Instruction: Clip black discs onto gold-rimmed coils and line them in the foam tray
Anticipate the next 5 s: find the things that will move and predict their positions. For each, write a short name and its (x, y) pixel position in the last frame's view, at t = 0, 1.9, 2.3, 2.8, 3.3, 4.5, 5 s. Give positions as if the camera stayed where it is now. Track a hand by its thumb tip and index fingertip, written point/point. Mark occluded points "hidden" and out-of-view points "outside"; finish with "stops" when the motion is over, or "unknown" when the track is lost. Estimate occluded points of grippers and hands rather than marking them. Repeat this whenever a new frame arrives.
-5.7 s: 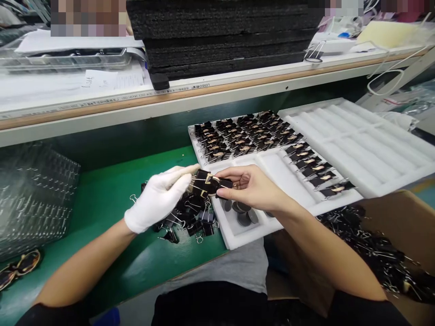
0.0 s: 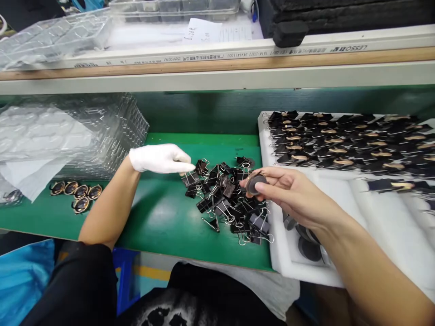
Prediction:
gold-rimmed coil: (256, 185) (297, 161) (282, 166) (255, 190) (259, 185) (262, 203) (259, 199)
black disc: (256, 185) (296, 163) (282, 167) (256, 194) (260, 188) (262, 206) (259, 200)
black binder clip: (198, 168) (277, 170) (276, 177) hidden hidden (281, 206) (278, 197)
black binder clip: hidden hidden (202, 168) (237, 182) (239, 179) (248, 202) (246, 202)
left hand: (196, 170)/(181, 176) (219, 157)/(201, 170) (200, 166)/(185, 172) (228, 175)/(213, 183) (236, 189)/(211, 189) (236, 206)/(216, 208) (243, 196)/(220, 204)
right hand: (253, 186)/(246, 182) (283, 160)/(281, 162) (277, 159)/(273, 162) (253, 193)/(242, 186) (255, 186)/(246, 180) (260, 215)/(243, 194) (261, 216)/(260, 170)

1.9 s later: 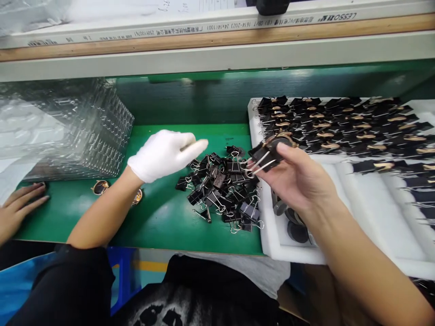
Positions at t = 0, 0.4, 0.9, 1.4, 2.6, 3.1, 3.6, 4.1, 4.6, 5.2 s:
gold-rimmed coil: (282, 145) (267, 152) (238, 180) (242, 173) (251, 192) (250, 188) (341, 196) (425, 173) (429, 177) outside
black disc: (281, 148) (268, 153) (241, 182) (245, 175) (249, 194) (246, 188) hidden hidden hidden hidden
black binder clip: (263, 156) (262, 163) hidden hidden (267, 193) (264, 183) (328, 193) hidden hidden hidden
black binder clip: hidden (190, 160) (223, 171) (225, 168) (235, 191) (233, 190) (282, 194) (370, 169) (375, 176) hidden
left hand: (204, 147)/(188, 161) (187, 158)/(172, 165) (213, 164)/(199, 174) (223, 179)/(196, 180) (223, 195)/(203, 200) (230, 185)/(207, 195) (225, 197)/(227, 180) (224, 187)/(224, 178) (216, 188)/(218, 178) (191, 171)/(197, 158)
right hand: (268, 145)/(267, 147) (263, 144)/(259, 148) (237, 181)/(228, 174) (240, 174)/(232, 168) (247, 203)/(230, 183) (248, 204)/(245, 156) (308, 195)/(297, 190) (400, 173)/(390, 171) (404, 175)/(389, 173) (401, 179)/(385, 173)

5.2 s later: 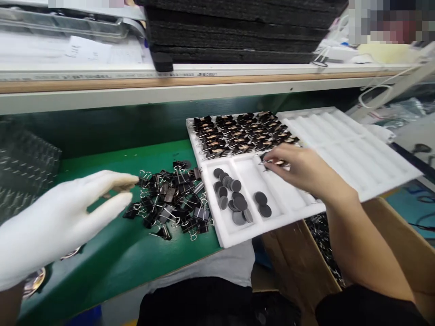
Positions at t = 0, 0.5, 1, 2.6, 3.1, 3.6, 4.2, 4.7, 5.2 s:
gold-rimmed coil: (275, 162) hidden hidden (265, 167) stops
gold-rimmed coil: hidden (69, 250) (92, 228) (184, 187) (187, 203) (192, 199) (193, 169) (194, 170) (210, 160)
black disc: hidden hidden hidden (185, 192) (189, 205) (193, 202) (194, 172) (195, 172) (212, 161)
black binder clip: hidden hidden hidden hidden (176, 198) (181, 198) (185, 180) (186, 182) (206, 171)
left hand: (130, 198)/(138, 182) (72, 272)/(49, 237) (111, 230)/(98, 215) unknown

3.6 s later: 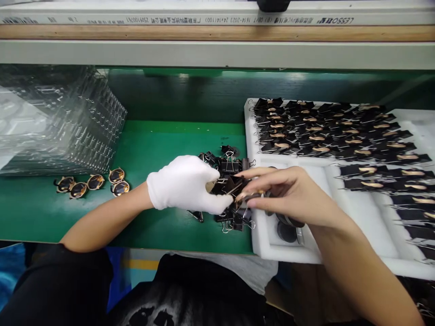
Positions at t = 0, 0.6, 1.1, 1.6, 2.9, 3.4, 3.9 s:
gold-rimmed coil: (250, 194) (263, 159) (261, 160) (294, 153) (237, 159) (224, 159) (227, 160)
black disc: (251, 197) (261, 162) (261, 163) (294, 155) (235, 163) (222, 161) (226, 162)
black binder clip: (235, 187) (245, 169) (245, 172) (279, 166) hidden hidden hidden
black binder clip: hidden hidden hidden hidden (235, 141) (217, 142) (227, 150)
left hand: (225, 198)/(198, 191) (235, 183)/(209, 187) (237, 184)/(210, 187) (215, 156)/(198, 166) (236, 81)/(230, 126) (228, 64)/(216, 123) (239, 89)/(229, 137)
right hand: (246, 202)/(243, 191) (259, 158)/(258, 156) (256, 160)/(255, 157) (291, 144)/(283, 150) (220, 163)/(219, 149) (214, 161)/(214, 167) (216, 162)/(222, 177)

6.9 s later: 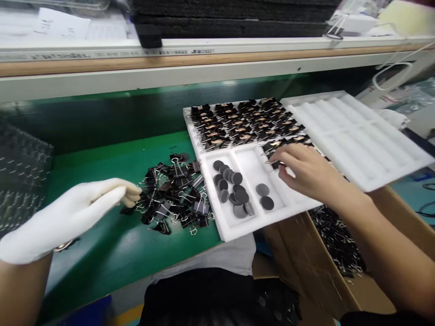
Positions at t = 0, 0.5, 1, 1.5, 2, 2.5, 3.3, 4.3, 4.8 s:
gold-rimmed coil: hidden (59, 244) (110, 214) (119, 202) (149, 187) (165, 191) (180, 172) (164, 205) (169, 198)
black disc: hidden hidden (190, 190) (169, 200) (135, 195) (161, 194) (177, 174) (161, 209) (165, 203)
black binder clip: hidden hidden hidden hidden hidden hidden (136, 192) (150, 190) (159, 188)
left hand: (131, 192)/(140, 195) (58, 258)/(58, 225) (88, 233)/(78, 234) (119, 209)/(119, 194) (152, 198)/(154, 180) (163, 201)/(162, 178) (120, 194)/(119, 199) (152, 174)/(169, 177) (156, 193)/(123, 202)

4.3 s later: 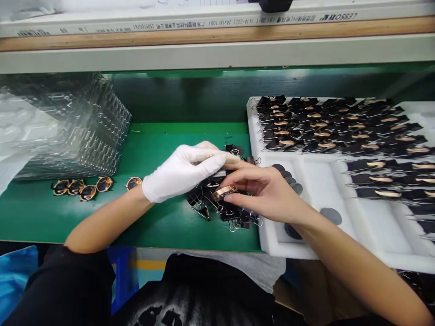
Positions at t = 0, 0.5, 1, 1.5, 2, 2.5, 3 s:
gold-rimmed coil: (225, 192) (230, 187) (244, 178) (253, 178) (259, 165) (229, 190) (238, 189)
black disc: (226, 196) (230, 191) (244, 181) (253, 181) (259, 168) (229, 192) (238, 194)
black binder clip: (210, 172) (223, 173) (227, 171) (239, 184) (273, 149) (240, 177) (246, 181)
left hand: (228, 157)/(237, 165) (219, 177)/(188, 176) (214, 177)/(189, 178) (226, 191)/(202, 195) (192, 179)/(168, 177) (216, 164)/(192, 181) (223, 188)/(194, 185)
right hand: (225, 201)/(220, 192) (228, 195)/(225, 185) (239, 184)/(233, 176) (246, 186)/(244, 177) (256, 166)/(255, 147) (227, 197)/(228, 184) (233, 202)/(234, 189)

